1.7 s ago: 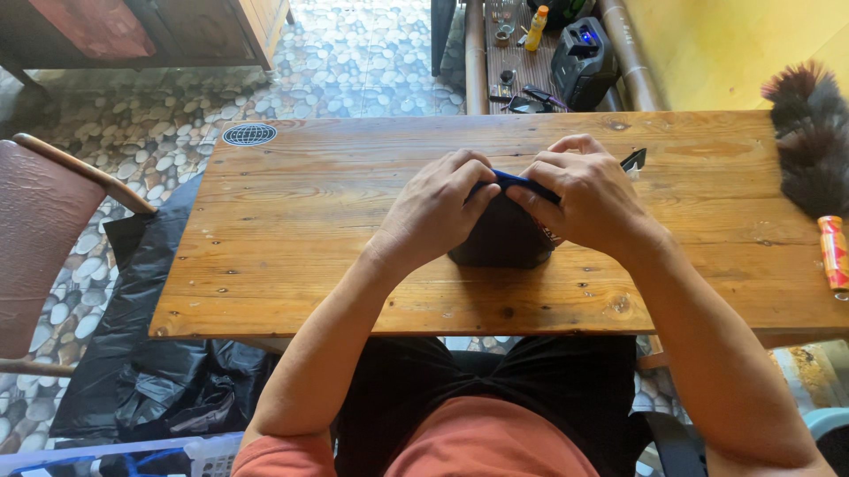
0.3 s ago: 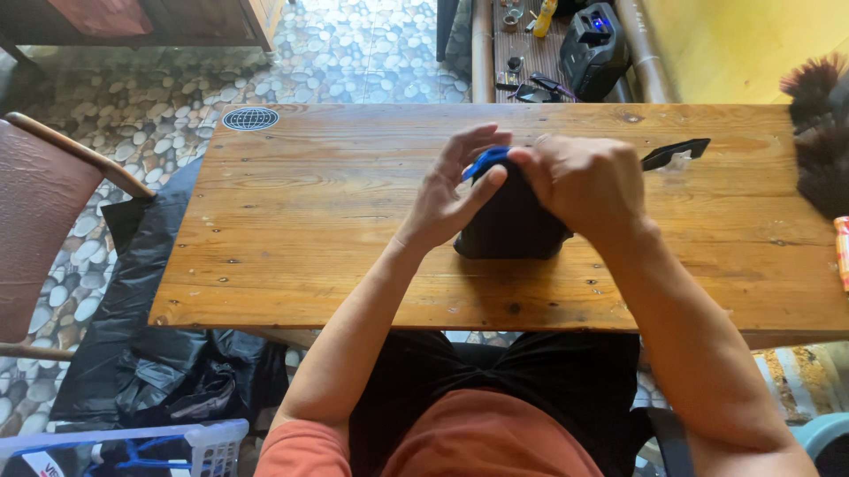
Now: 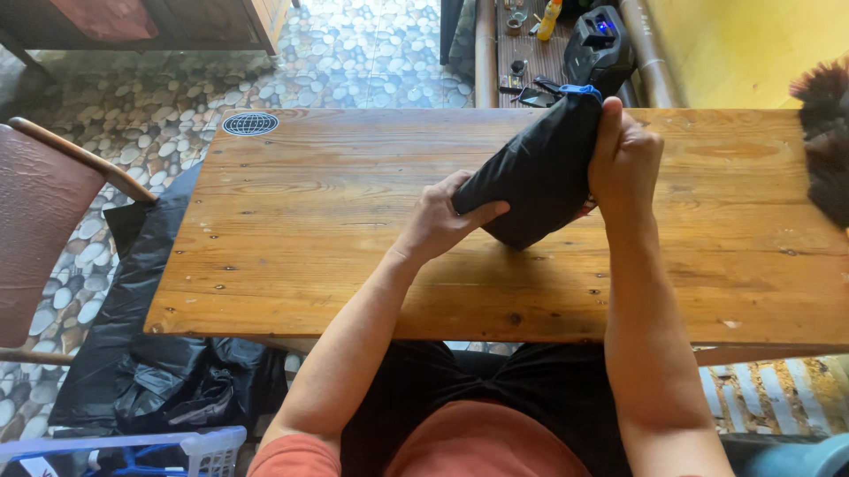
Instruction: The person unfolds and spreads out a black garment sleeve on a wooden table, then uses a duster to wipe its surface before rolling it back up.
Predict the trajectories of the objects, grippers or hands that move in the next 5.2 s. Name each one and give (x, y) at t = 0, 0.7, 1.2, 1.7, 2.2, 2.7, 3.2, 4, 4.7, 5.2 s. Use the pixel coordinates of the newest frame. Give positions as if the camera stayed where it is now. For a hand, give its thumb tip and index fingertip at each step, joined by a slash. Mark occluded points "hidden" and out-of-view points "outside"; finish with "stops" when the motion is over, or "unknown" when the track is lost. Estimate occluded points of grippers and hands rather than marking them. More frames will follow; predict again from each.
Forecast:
black zip pouch with blue zipper: (533, 170) (505, 205) (464, 223) (468, 219) (457, 217) (437, 237) (451, 234) (451, 235) (469, 205) (519, 168)
left hand: (508, 213)/(492, 194) (512, 238)/(497, 209) (489, 206)/(479, 192) (471, 202)/(467, 176) (458, 197)/(458, 190) (456, 203)/(449, 208) (461, 198)/(460, 187) (464, 192)/(465, 183) (441, 165)/(450, 159) (475, 184)/(463, 164)
right hand: (613, 107)/(612, 150) (533, 163)/(553, 186) (488, 175)/(491, 172) (495, 165)/(534, 178) (430, 227)/(413, 180) (419, 224)/(427, 205) (431, 201)/(432, 197) (437, 176)/(449, 176) (543, 147)/(566, 87) (565, 144)/(575, 160)

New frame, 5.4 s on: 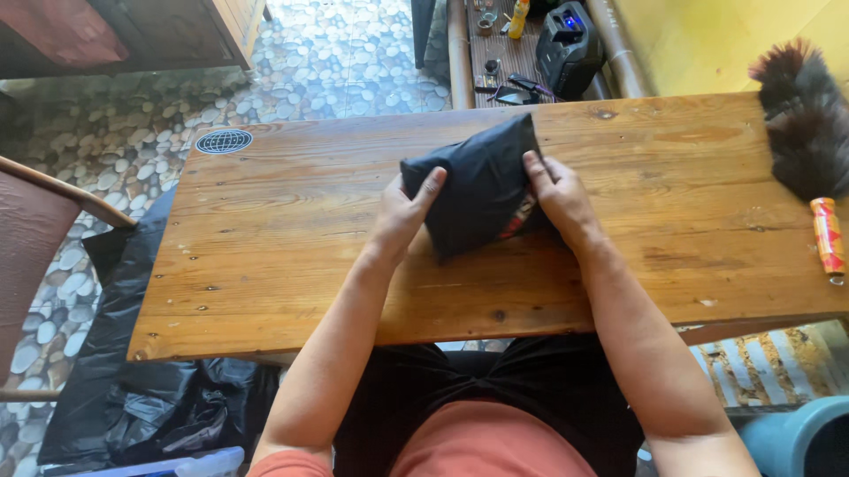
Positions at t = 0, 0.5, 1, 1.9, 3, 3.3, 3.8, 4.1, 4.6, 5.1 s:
black zip pouch with blue zipper: (478, 186) (486, 178) (496, 172) (464, 171) (445, 169) (445, 168) (481, 147) (503, 180) (494, 188) (491, 148)
feather duster with orange handle: (807, 139) (807, 139) (807, 139) (807, 139) (544, 136) (548, 133) (596, 84) (599, 98) (540, 161) (586, 104)
left hand: (443, 175)/(438, 179) (453, 148)/(448, 166) (484, 178)/(462, 182) (439, 155)/(432, 163) (372, 142)/(415, 143) (362, 144)/(420, 138) (457, 181)/(446, 149) (442, 202)/(469, 179) (445, 191)/(448, 158) (449, 174)/(437, 156)
right hand: (527, 159)/(522, 180) (512, 158)/(521, 175) (525, 149)/(531, 171) (623, 149)/(651, 138) (608, 165)/(626, 185) (605, 171)/(635, 190) (640, 153)/(664, 165) (663, 149)/(685, 193) (621, 167)/(647, 199) (636, 152)/(660, 175)

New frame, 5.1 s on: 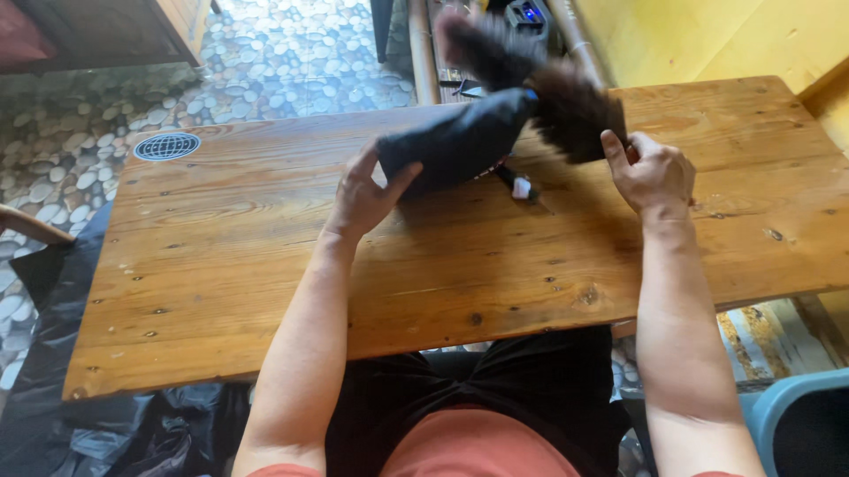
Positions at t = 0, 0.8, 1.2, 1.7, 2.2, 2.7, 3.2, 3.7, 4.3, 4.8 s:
black zip pouch with blue zipper: (458, 143) (424, 150) (416, 150) (412, 161) (454, 153) (485, 181) (451, 144) (449, 161) (497, 215) (500, 213)
feather duster with orange handle: (550, 95) (413, 213) (415, 224) (509, 172) (621, 93) (595, 174) (675, 144) (708, 161) stops
left hand: (415, 172)/(402, 153) (328, 133)/(359, 145) (314, 132)/(361, 150) (355, 127)/(358, 134) (429, 193)/(416, 145) (428, 220)/(467, 184) (424, 179)/(407, 142) (420, 167)/(409, 149) (448, 176)/(449, 181) (444, 176)/(441, 187)
right hand: (602, 143)/(626, 166) (495, 300)/(480, 257) (508, 298)/(495, 251) (536, 277)/(527, 236) (643, 226)/(646, 197) (663, 236)/(662, 216) (712, 240)/(710, 205) (604, 204)/(626, 172) (543, 214)/(537, 208) (571, 205)/(559, 210)

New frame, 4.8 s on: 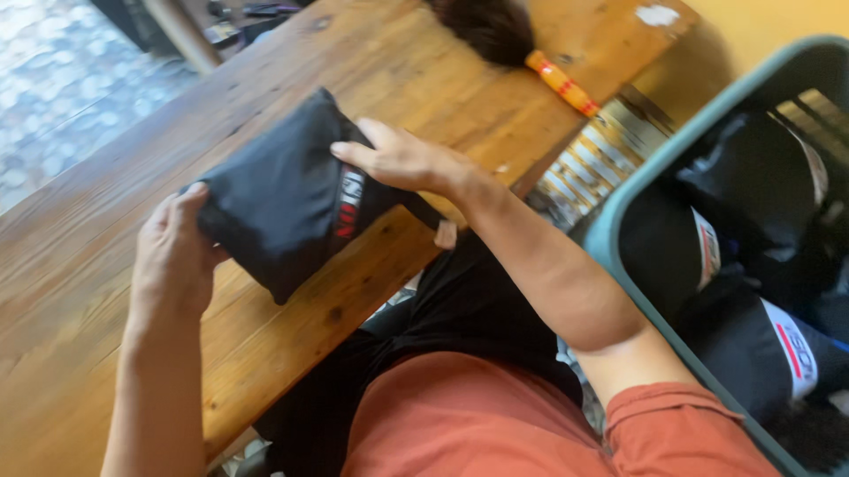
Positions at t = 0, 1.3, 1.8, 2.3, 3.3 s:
black zip pouch with blue zipper: (285, 196) (687, 246) hidden hidden hidden
left hand: (200, 192)/(209, 204) (644, 332)/(639, 289) (398, 265)/(370, 229) (218, 310)/(174, 289) (185, 237)/(127, 223)
right hand: (334, 152)/(341, 155) (704, 228)/(713, 198) unknown

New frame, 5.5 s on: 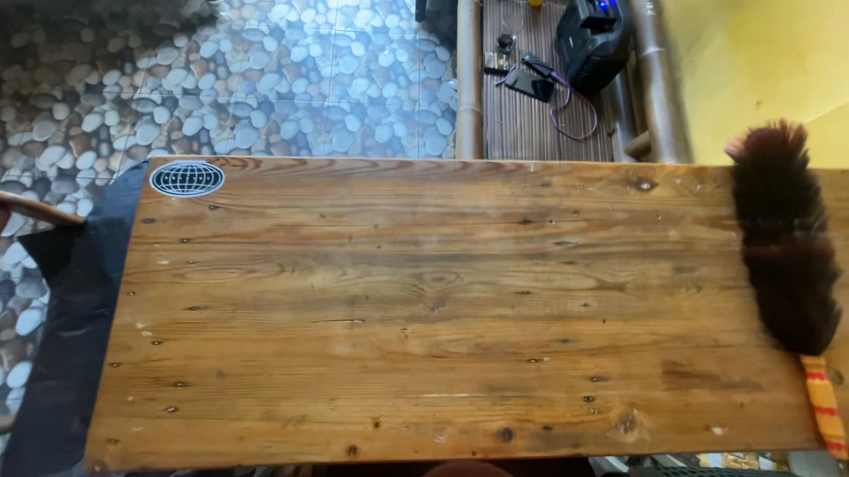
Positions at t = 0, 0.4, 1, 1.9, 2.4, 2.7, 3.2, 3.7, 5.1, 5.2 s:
long folded black garment: (127, 431) (127, 431) (127, 431) (127, 431) (127, 431) (127, 431) (121, 342) (29, 363) outside (68, 443)

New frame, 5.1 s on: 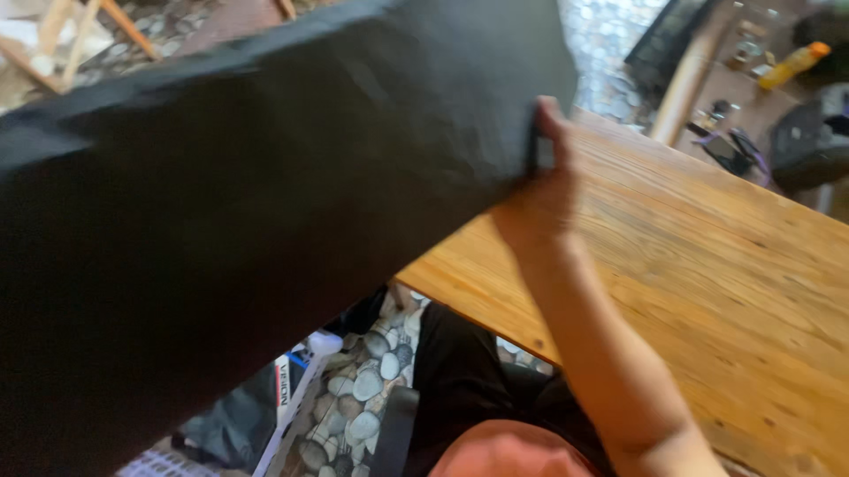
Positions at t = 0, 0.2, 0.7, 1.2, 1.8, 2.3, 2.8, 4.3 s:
long folded black garment: (305, 186) (473, 187) (671, 245) (694, 251) (688, 262) (738, 282) stops
left hand: (37, 390)/(39, 380) (224, 250)/(219, 248) (480, 179)/(467, 187) (486, 182)/(477, 190) (490, 190)/(476, 180) (546, 195)/(527, 147) (532, 204)/(522, 179) (528, 193)/(511, 180)
right hand: (546, 118)/(534, 116) (737, 193)/(721, 188) outside outside outside outside outside outside

